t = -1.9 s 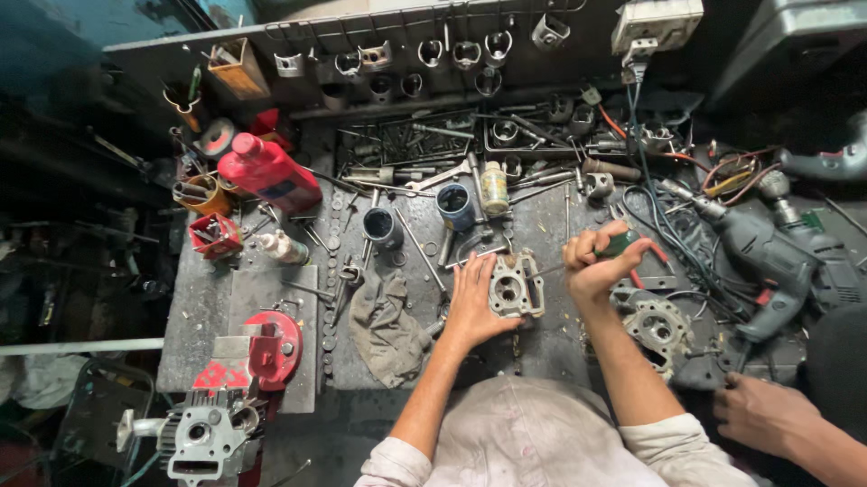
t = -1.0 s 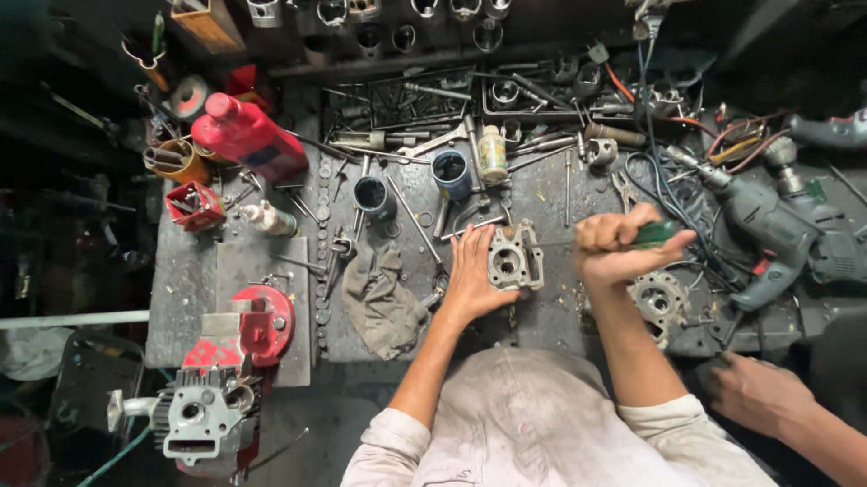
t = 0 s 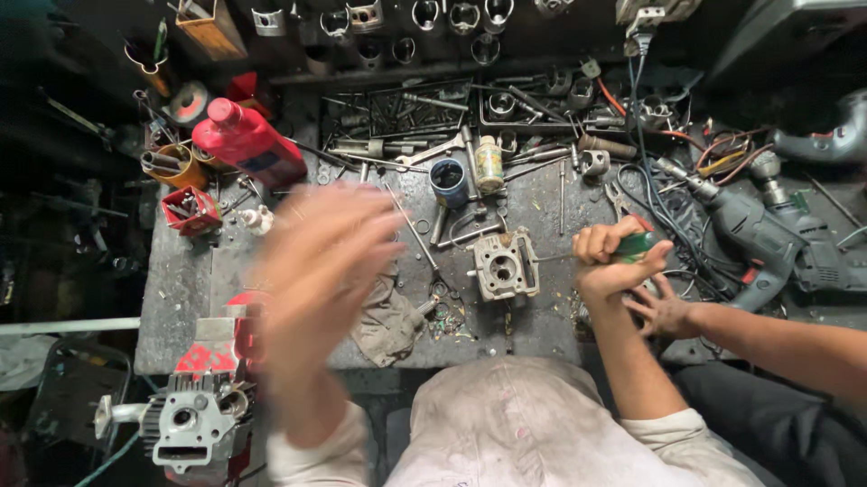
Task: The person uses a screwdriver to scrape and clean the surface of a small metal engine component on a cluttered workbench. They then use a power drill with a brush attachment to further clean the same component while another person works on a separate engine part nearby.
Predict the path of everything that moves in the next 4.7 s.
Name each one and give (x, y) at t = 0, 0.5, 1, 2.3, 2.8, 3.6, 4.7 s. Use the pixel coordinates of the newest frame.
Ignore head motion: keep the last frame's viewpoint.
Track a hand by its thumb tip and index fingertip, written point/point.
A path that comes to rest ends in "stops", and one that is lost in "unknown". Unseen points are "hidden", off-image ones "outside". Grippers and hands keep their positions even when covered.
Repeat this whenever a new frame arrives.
green-handled screwdriver: (591, 253) (594, 259) (593, 260) (606, 262) (609, 259) (573, 253) (574, 238)
left hand: (412, 310)/(420, 246) (336, 289)/(314, 227) (324, 278)/(299, 225) (329, 288)/(305, 257) (354, 284)/(335, 258) (518, 300)/(487, 225) (517, 302)/(491, 232)
right hand: (675, 253)/(613, 252) (665, 254)/(608, 253) (660, 247)/(606, 251) (682, 254)/(622, 253) (694, 251)/(629, 252) (645, 246)/(586, 246) (642, 238)/(588, 242)

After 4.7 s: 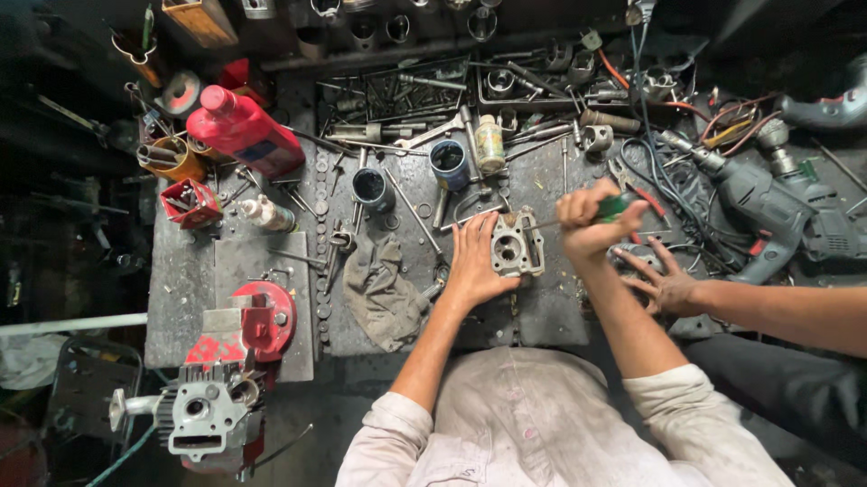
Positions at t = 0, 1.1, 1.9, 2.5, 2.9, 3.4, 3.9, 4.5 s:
green-handled screwdriver: (577, 216) (524, 231) (592, 216) (615, 240) (539, 283) (521, 294) (516, 298) (519, 283)
left hand: (519, 284)/(491, 213) (526, 282)/(492, 207) (532, 279)/(523, 200) (538, 261)/(491, 207) (512, 247)/(495, 204) (534, 263)/(494, 210) (528, 260)/(489, 207) (495, 253)/(490, 208)
right hand: (648, 214)/(592, 220) (564, 206)/(543, 229) (643, 189)/(613, 224) (684, 230)/(644, 251) (523, 335)/(528, 327) (520, 323)/(529, 314) (512, 326)/(518, 314) (509, 339)/(512, 328)

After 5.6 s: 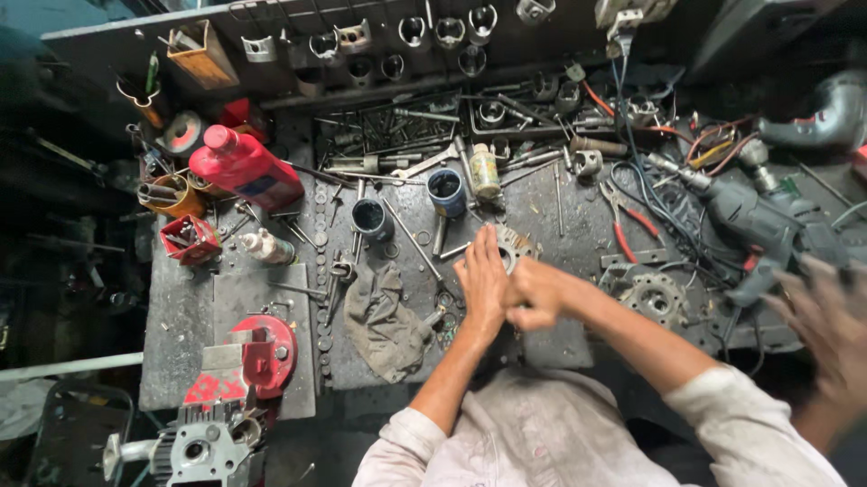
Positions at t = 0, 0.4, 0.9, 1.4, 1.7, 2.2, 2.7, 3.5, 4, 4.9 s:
green-handled screwdriver: (523, 291) (537, 301) (578, 278) (560, 281) (585, 262) (617, 269) (592, 230) (564, 230) (559, 226) (576, 241)
left hand: (518, 269)/(484, 219) (508, 263)/(485, 220) (532, 277)/(483, 223) (522, 272)/(484, 219) (532, 273)/(486, 224) (535, 269)/(485, 220) (527, 286)/(478, 228) stops
right hand: (516, 345)/(526, 331) (532, 321)/(544, 308) (615, 282)/(596, 290) (564, 314)/(569, 304) (615, 279)/(605, 286) (642, 291)/(623, 292) (649, 230)/(622, 247) (613, 188)/(585, 221) (613, 198)/(585, 226) (651, 221)/(614, 240)

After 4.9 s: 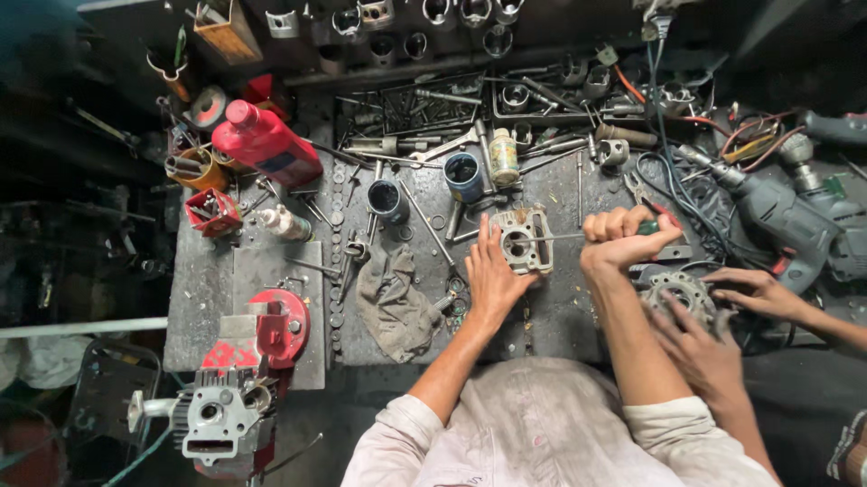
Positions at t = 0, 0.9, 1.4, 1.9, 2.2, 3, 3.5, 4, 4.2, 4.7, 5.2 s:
green-handled screwdriver: (596, 234) (603, 212) (530, 284) (520, 282) (541, 229) (499, 240) (646, 255) (644, 263) (641, 262) (584, 294) (595, 232)
small metal cylinder head: (522, 241) (522, 236) (521, 235) (521, 234) (515, 235) (524, 231) (509, 235) (517, 266) (528, 265) (529, 277) (536, 275)
left hand: (540, 275)/(493, 224) (541, 271)/(491, 221) (534, 265)/(493, 220) (531, 265)/(496, 222) (531, 271)/(494, 225) (529, 261)/(490, 216) (541, 286)/(484, 234) (526, 297)/(505, 222) (549, 303)/(497, 241) (518, 243)/(521, 227) (514, 251)/(514, 238)
right hand: (679, 215)/(637, 234) (677, 184)/(634, 204) (516, 307)/(530, 304) (508, 289)/(518, 287) (499, 276)/(512, 270) (471, 264)/(483, 264) (655, 263)/(637, 263) (714, 270)/(678, 273) (702, 284)/(671, 272) (605, 307)/(589, 310) (609, 211)/(609, 246)

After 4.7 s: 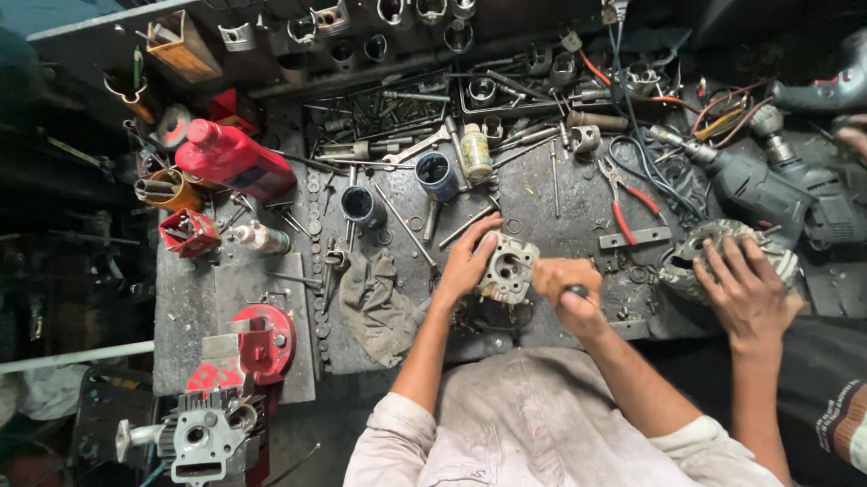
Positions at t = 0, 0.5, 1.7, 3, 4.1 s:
green-handled screwdriver: (555, 283) (564, 219) (578, 251) (588, 231) (582, 240)
left hand: (492, 236)/(495, 219) (490, 243)/(489, 230) (485, 243)/(484, 232) (488, 244)/(487, 232) (495, 253)/(487, 229)
right hand: (574, 294)/(563, 299) (576, 198)/(579, 232) (642, 252)/(620, 265) (637, 199)/(616, 223) (631, 219)/(609, 238)

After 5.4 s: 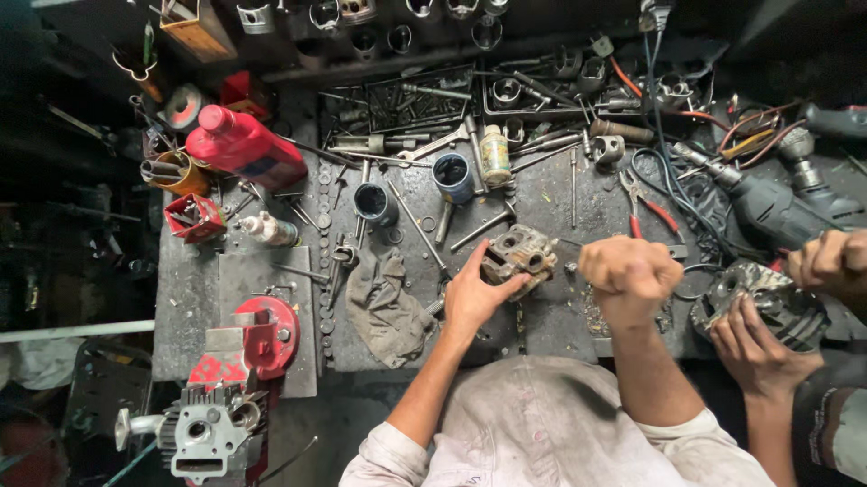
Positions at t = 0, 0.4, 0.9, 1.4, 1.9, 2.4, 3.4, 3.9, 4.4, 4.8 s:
green-handled screwdriver: (610, 257) (587, 259) (566, 252) (581, 254) (589, 240) (624, 260) (614, 249) (587, 252) (599, 258) (613, 282)
small metal cylinder head: (519, 256) (521, 249) (518, 251) (516, 250) (513, 254) (522, 259) (524, 255) (527, 262) (531, 259) (531, 274)
left hand: (526, 278)/(482, 237) (534, 278)/(483, 234) (537, 281)/(483, 242) (531, 279)/(487, 239) (516, 282)/(484, 240) (524, 286)/(497, 242) (528, 288)/(499, 243) (528, 291)/(502, 247) (535, 297)/(508, 251) (538, 302)/(507, 247)
right hand: (616, 253)/(615, 282) (591, 260)/(586, 280) (572, 266)/(576, 279) (579, 262)/(589, 277) (618, 246)/(624, 275) (635, 266)/(633, 292) (619, 251)/(618, 280) (605, 250)/(607, 274) (586, 263)/(590, 280) (625, 261)/(619, 284)

